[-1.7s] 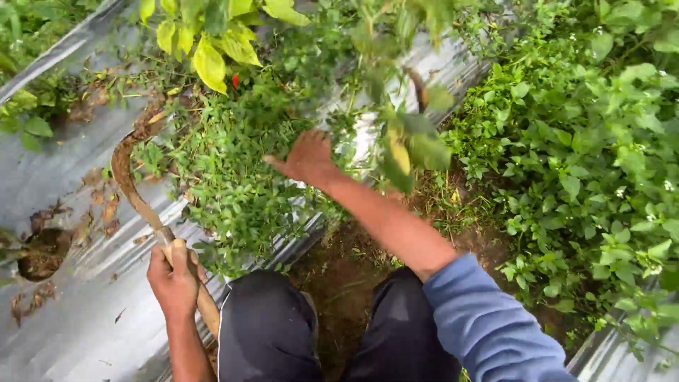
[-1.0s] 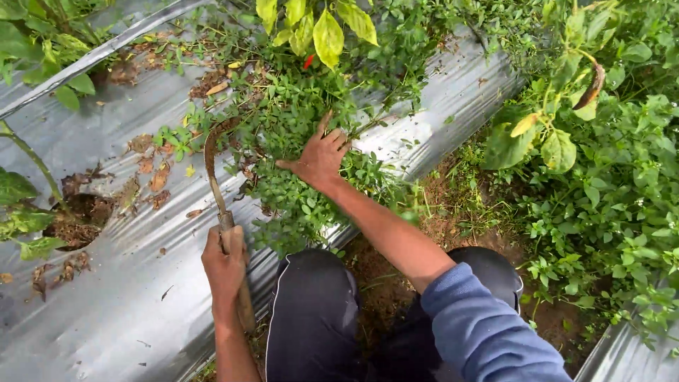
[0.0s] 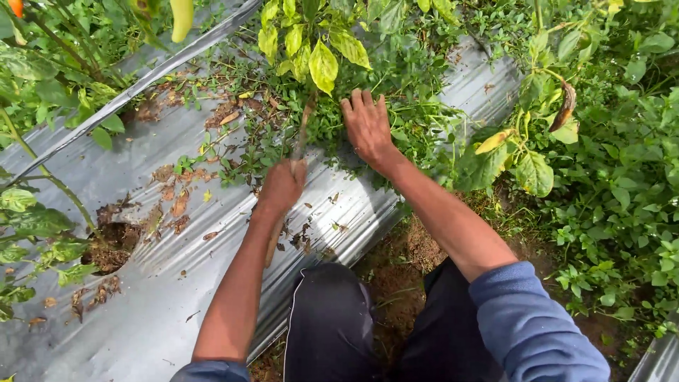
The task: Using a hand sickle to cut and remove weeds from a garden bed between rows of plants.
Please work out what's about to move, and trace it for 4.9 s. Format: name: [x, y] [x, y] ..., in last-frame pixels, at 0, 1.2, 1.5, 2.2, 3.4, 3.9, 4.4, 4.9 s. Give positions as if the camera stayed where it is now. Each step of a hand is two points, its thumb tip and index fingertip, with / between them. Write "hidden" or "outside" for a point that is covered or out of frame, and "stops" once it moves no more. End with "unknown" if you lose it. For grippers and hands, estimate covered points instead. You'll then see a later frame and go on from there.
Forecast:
hand sickle with wooden handle: [296, 159] [288, 203] [238, 259] [270, 239] [260, 269] [406, 173] [583, 153] outside
bunch of small-leaved weeds: [377, 111] [369, 104] [394, 115] [366, 138] [419, 141] [510, 126] [671, 273] outside
left hand: [311, 168]/[301, 178] [293, 209]/[302, 224] [246, 268]/[253, 288] [276, 254]/[284, 264] [270, 279]/[273, 304] [412, 192]/[387, 202] [575, 170]/[550, 166] outside
right hand: [358, 125]/[347, 107] [345, 102]/[334, 99] [424, 90]/[413, 68] [367, 162]/[384, 151] [444, 121]/[436, 117] [537, 136]/[524, 128] outside/[674, 281] outside

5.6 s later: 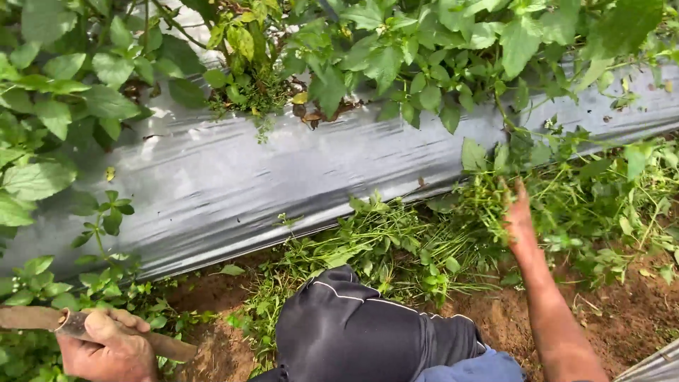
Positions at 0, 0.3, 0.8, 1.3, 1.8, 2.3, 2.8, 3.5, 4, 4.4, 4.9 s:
hand sickle with wooden handle: [68, 322] outside outside outside outside outside outside outside outside outside outside
bunch of small-leaved weeds: [490, 207] [442, 242] hidden hidden hidden hidden hidden hidden hidden hidden hidden
left hand: [91, 313]/[106, 316] outside outside outside outside outside outside outside outside outside outside
right hand: [515, 208]/[504, 178] [430, 222]/[439, 220] [187, 307]/[178, 291] [211, 365]/[201, 356] [148, 351]/[125, 362] [147, 356]/[134, 363] [151, 354]/[135, 368] [123, 348]/[116, 350] [118, 350]/[112, 351] [115, 349]/[106, 354] [146, 340]/[142, 325]

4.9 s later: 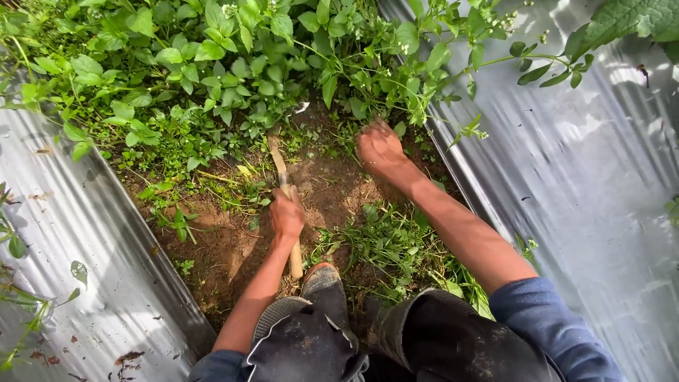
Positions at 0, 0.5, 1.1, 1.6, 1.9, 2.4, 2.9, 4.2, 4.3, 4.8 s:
hand sickle with wooden handle: [283, 180] [307, 203] [317, 175] [310, 164] [321, 181] [311, 180] [310, 177] [292, 204] [286, 181] [313, 177]
left hand: [294, 193]/[296, 200] [313, 212]/[310, 218] [323, 185]/[323, 194] [314, 174]/[314, 181] [323, 194]/[321, 198] [313, 193]/[313, 197] [316, 198]/[308, 193] [298, 213]/[296, 220] [296, 192]/[296, 199] [320, 190]/[317, 191]
right hand: [375, 146]/[387, 135] [360, 157]/[364, 148] [477, 92]/[493, 111] [475, 94]/[491, 111] [474, 94]/[493, 110] [476, 90]/[494, 107] [479, 96]/[494, 112] [477, 93]/[492, 109] [475, 97]/[491, 108] [471, 94]/[487, 97]

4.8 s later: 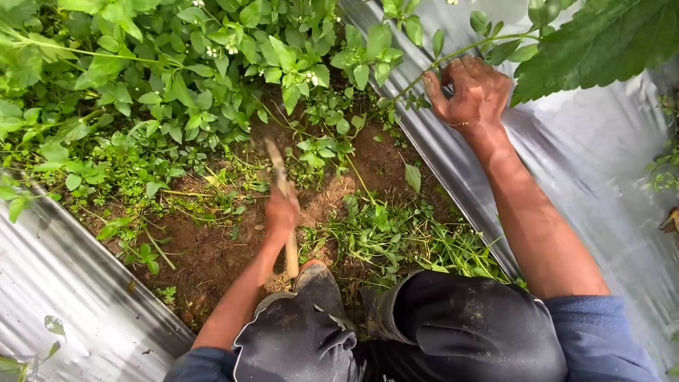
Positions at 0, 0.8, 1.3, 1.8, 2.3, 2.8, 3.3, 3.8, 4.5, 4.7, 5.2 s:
hand sickle with wooden handle: [281, 178] [258, 210] [268, 237] [241, 218] [278, 217] [289, 212] [262, 211] [255, 207] [273, 203] [288, 211] [274, 170]
left hand: [290, 190]/[288, 192] [272, 224]/[267, 225] [274, 245]/[270, 250] [261, 229]/[260, 232] [280, 223]/[282, 225] [289, 224]/[288, 224] [272, 226]/[271, 231] [272, 220]/[271, 220] [281, 218]/[278, 221] [287, 219]/[282, 220] [283, 181]/[281, 181]

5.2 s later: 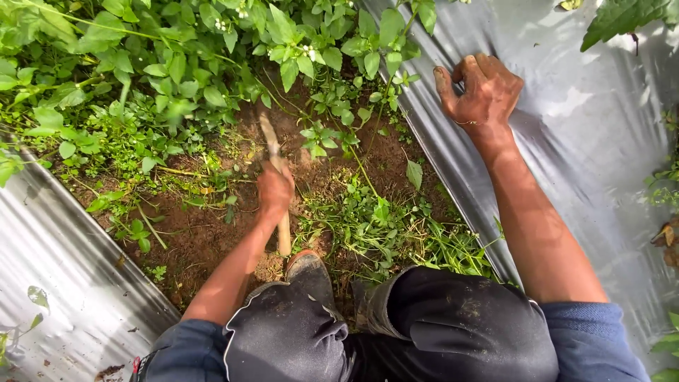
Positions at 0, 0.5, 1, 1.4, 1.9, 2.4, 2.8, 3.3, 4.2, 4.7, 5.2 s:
hand sickle with wooden handle: [275, 155] [286, 171] [278, 171] [251, 166] [249, 170] [276, 183] [262, 148] [248, 190] [254, 168] [257, 152] [282, 161]
bunch of long-stemmed leafy weeds: hidden hidden hidden hidden [337, 119] [337, 119] [337, 119] [337, 119] [364, 90] [383, 127] [387, 130]
left hand: [282, 167]/[280, 166] [288, 183]/[282, 181] [273, 187]/[281, 161] [261, 178]/[259, 182] [260, 184]/[261, 188] [287, 200]/[288, 203] [275, 159]/[281, 164] [264, 201]/[264, 204] [266, 188]/[261, 184] [273, 173]/[270, 170] [278, 172]/[278, 171]
right hand: [442, 74]/[456, 75] [442, 65]/[456, 75] [444, 66]/[458, 76] [444, 76]/[458, 74] [442, 67]/[459, 67] [430, 61]/[454, 80] [438, 62]/[460, 81] [363, 112]/[377, 109] [358, 126]/[364, 132] [349, 162]/[353, 159] [353, 165]/[356, 165]

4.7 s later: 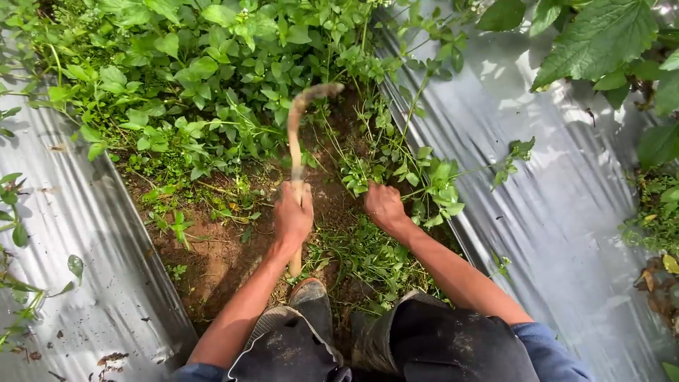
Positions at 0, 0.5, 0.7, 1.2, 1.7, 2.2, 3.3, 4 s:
hand sickle with wooden handle: [297, 173] [316, 184] [285, 165] [306, 190] [292, 211] [275, 204] [300, 177] [315, 180]
bunch of long-stemmed leafy weeds: [401, 170] [404, 173] [403, 172] [383, 183] [399, 157] [395, 151] [404, 151] [410, 152]
left hand: [307, 192]/[303, 191] [312, 191]/[310, 193] [302, 183]/[305, 188] [307, 207]/[303, 207] [297, 231]/[291, 232] [286, 219]/[283, 225] [309, 193]/[304, 196] [315, 196]/[309, 195]
right hand: [367, 199]/[370, 198] [370, 202]/[373, 203] [372, 204]/[375, 209] [368, 233]/[373, 234] [358, 174]/[364, 162] [344, 173]/[338, 150] [346, 126]/[346, 136] [365, 154]/[365, 156]

